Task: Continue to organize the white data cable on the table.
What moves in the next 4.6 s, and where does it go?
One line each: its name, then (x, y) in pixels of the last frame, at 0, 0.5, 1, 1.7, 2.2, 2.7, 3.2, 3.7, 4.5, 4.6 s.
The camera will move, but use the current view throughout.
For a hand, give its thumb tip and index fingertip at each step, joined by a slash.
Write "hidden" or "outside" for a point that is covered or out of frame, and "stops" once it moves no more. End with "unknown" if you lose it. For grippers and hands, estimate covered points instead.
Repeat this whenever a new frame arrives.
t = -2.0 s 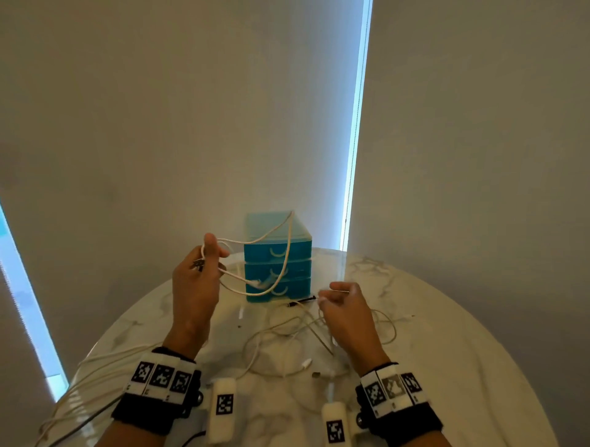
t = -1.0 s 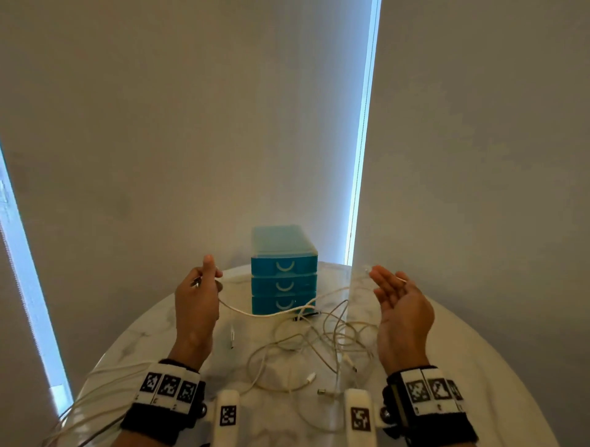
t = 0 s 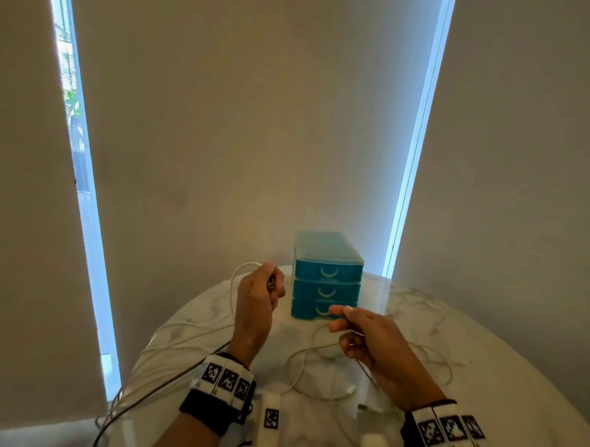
bunch of white and black cables: (271, 284) (322, 352) (310, 323) (284, 306) (280, 312) (264, 257) (263, 247) (306, 315) (307, 286) (309, 287)
white data cable: (236, 272) (337, 326) (373, 327) (359, 303) (357, 273) (343, 235) (294, 333) (305, 350) (306, 324) (308, 324)
left hand: (267, 263)/(279, 290) (346, 349)/(330, 365) (345, 328)/(324, 345) (317, 335)/(311, 300) (307, 321)/(307, 315) (266, 261)/(276, 265) (284, 226)/(288, 260) (319, 267)/(325, 302) (298, 241)/(313, 273) (311, 245)/(315, 278)
right hand: (348, 311)/(332, 312) (346, 306)/(319, 330) (444, 306)/(436, 312) (471, 302)/(436, 304) (451, 302)/(435, 300) (437, 268)/(418, 258) (345, 309)/(334, 306) (309, 333)/(300, 341) (309, 341)/(311, 322) (329, 329)/(328, 311)

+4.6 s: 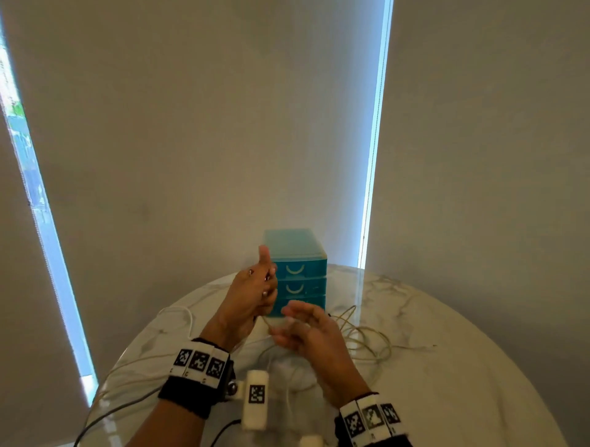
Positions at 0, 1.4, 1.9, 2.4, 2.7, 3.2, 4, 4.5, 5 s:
bunch of white and black cables: (265, 286) (230, 299) (256, 299) (219, 291) (257, 297) (233, 297) (272, 312) (270, 304) (259, 315)
off-white USB cable: (367, 343) (347, 345) (321, 343) (288, 311) (325, 263) (348, 300) (332, 292) (302, 313) (354, 285)
thin white cable: (300, 358) (300, 358) (300, 358) (300, 358) (289, 386) (294, 381) (309, 387) (298, 388) (305, 352)
off-white cable with black plug: (268, 364) (268, 364) (268, 364) (268, 364) (285, 341) (292, 337) (287, 369) (272, 378) (275, 383)
left hand: (263, 245)/(271, 276) (256, 285)/(246, 304) (285, 282)/(285, 290) (234, 265)/(245, 273) (281, 277)/(285, 287) (251, 280)/(253, 298) (304, 303)/(300, 317) (302, 294)/(306, 306) (286, 328)/(285, 316)
right hand: (289, 323)/(288, 306) (351, 410)/(335, 395) (320, 312)/(325, 307) (322, 337)/(325, 329) (349, 291)/(352, 284) (427, 285)/(428, 276) (387, 281)/(401, 252) (287, 330)/(292, 326) (407, 278)/(405, 271)

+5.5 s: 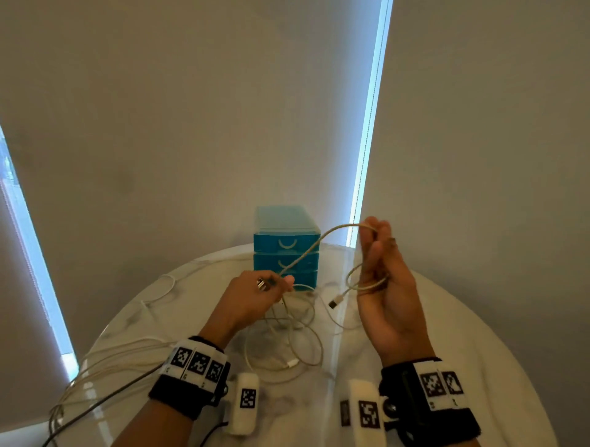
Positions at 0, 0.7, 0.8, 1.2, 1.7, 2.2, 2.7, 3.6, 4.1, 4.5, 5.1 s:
bunch of white and black cables: (264, 284) (206, 255) (213, 256) (265, 272) (255, 284) (281, 293) (251, 266) (190, 261) (237, 265) (223, 277) (225, 284)
off-white USB cable: (332, 230) (289, 247) (289, 245) (313, 257) (377, 253) (336, 247) (289, 240) (291, 261) (292, 274) (244, 294) (231, 300)
thin white cable: (295, 336) (289, 315) (284, 326) (293, 359) stops
off-white cable with black plug: (267, 364) (279, 378) (279, 379) (282, 397) stops
left hand: (293, 274)/(291, 288) (219, 225)/(237, 232) (225, 227)/(244, 232) (295, 262)/(307, 264) (284, 275)/(281, 283) (318, 297)/(319, 304) (279, 254)/(284, 269) (198, 227)/(212, 260) (224, 228)/(256, 267) (209, 225)/(243, 260) (217, 230)/(249, 258)
right hand: (385, 240)/(374, 225) (320, 321)/(321, 317) (311, 318)/(319, 297) (303, 277)/(301, 284) (440, 261)/(411, 245) (370, 249)/(353, 241) (288, 282)/(298, 274) (238, 250)/(219, 253) (285, 285)/(297, 258) (251, 335)/(249, 308) (241, 348)/(235, 327)

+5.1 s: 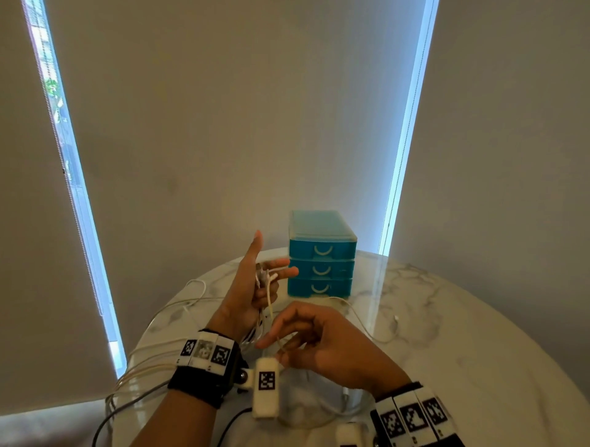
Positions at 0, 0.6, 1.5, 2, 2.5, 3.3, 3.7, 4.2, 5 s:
bunch of white and black cables: (264, 288) (257, 271) (304, 309) (286, 276) (279, 278) (277, 273) (277, 268) (291, 281) (253, 296)
thin white cable: (355, 313) (313, 354) (358, 302) (351, 318) (366, 258) (334, 389) (351, 355) (285, 312) (335, 266)
off-white cable with black plug: (332, 409) (332, 409) (337, 317) (336, 307) (314, 323) (307, 327) (310, 330) (306, 328) (299, 325)
left hand: (258, 234)/(286, 263) (233, 199)/(262, 229) (323, 259)/(334, 297) (308, 259)/(286, 273) (288, 280)/(281, 280) (296, 266)/(297, 290) (307, 258)/(292, 273) (297, 231)/(317, 274) (252, 220)/(258, 248)
right hand: (281, 353)/(276, 332) (326, 315)/(327, 306) (379, 269)/(368, 271) (375, 312)/(382, 307) (415, 291)/(403, 283) (357, 304)/(362, 292) (355, 307)/(364, 274) (289, 343)/(281, 360) (382, 274)/(375, 273)

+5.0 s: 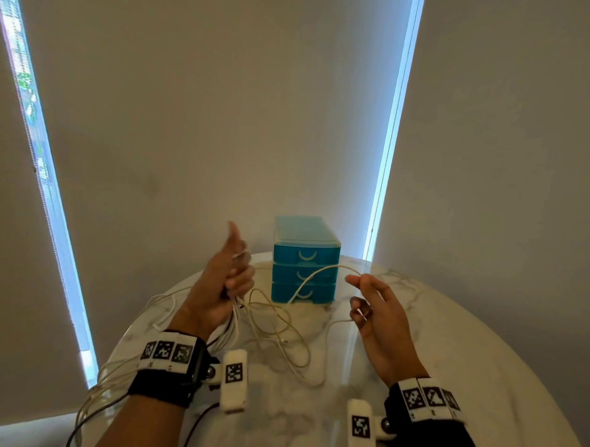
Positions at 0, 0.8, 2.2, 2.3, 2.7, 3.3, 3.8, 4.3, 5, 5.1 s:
bunch of white and black cables: (235, 302) (234, 293) (229, 256) (201, 252) (189, 253) (243, 266) (264, 277) (276, 288) (235, 284) (236, 283)
thin white cable: (318, 272) (303, 271) (325, 263) (340, 198) (162, 301) hidden hidden hidden hidden hidden
off-white cable with black plug: (281, 332) (270, 313) (293, 318) (293, 318) (293, 318) (275, 340) (325, 327) (291, 297) (316, 294) (317, 293)
left hand: (235, 225)/(241, 254) (211, 225)/(237, 227) (254, 238)/(257, 232) (218, 241)/(221, 226) (203, 224)/(222, 240) (268, 242)/(273, 271) (281, 245)/(298, 286) (280, 237)/(298, 274) (194, 233)/(225, 263) (196, 233)/(227, 263)
right hand: (365, 280)/(357, 279) (379, 278)/(348, 315) (439, 256)/(430, 254) (496, 269)/(488, 259) (287, 238)/(276, 232) (293, 349)/(294, 341) (354, 273)/(347, 262) (296, 299)/(298, 282) (362, 290)/(368, 287) (365, 284)/(360, 292)

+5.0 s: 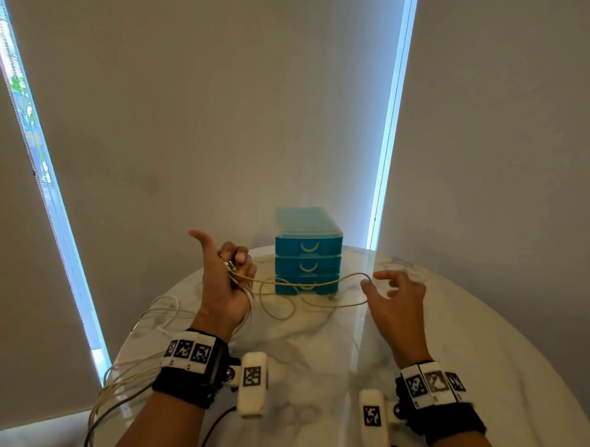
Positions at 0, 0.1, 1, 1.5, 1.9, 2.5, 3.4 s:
bunch of white and black cables: (237, 278) (238, 278) (280, 299) (289, 309) (256, 277) (209, 257) (312, 281)
off-white cable with black plug: (318, 286) (319, 284) (318, 334) (351, 309) (339, 272) (153, 196) hidden
left hand: (193, 229)/(226, 258) (195, 229)/(228, 258) (314, 275)/(305, 296) (324, 319)/(308, 334) (282, 261)/(276, 279) (217, 224)/(232, 258) (348, 259)/(331, 291)
right hand: (366, 279)/(372, 276) (368, 274)/(364, 281) (333, 300)/(314, 315) (393, 280)/(387, 276) (412, 274)/(408, 262) (286, 204)/(270, 198) (265, 321)/(275, 290)

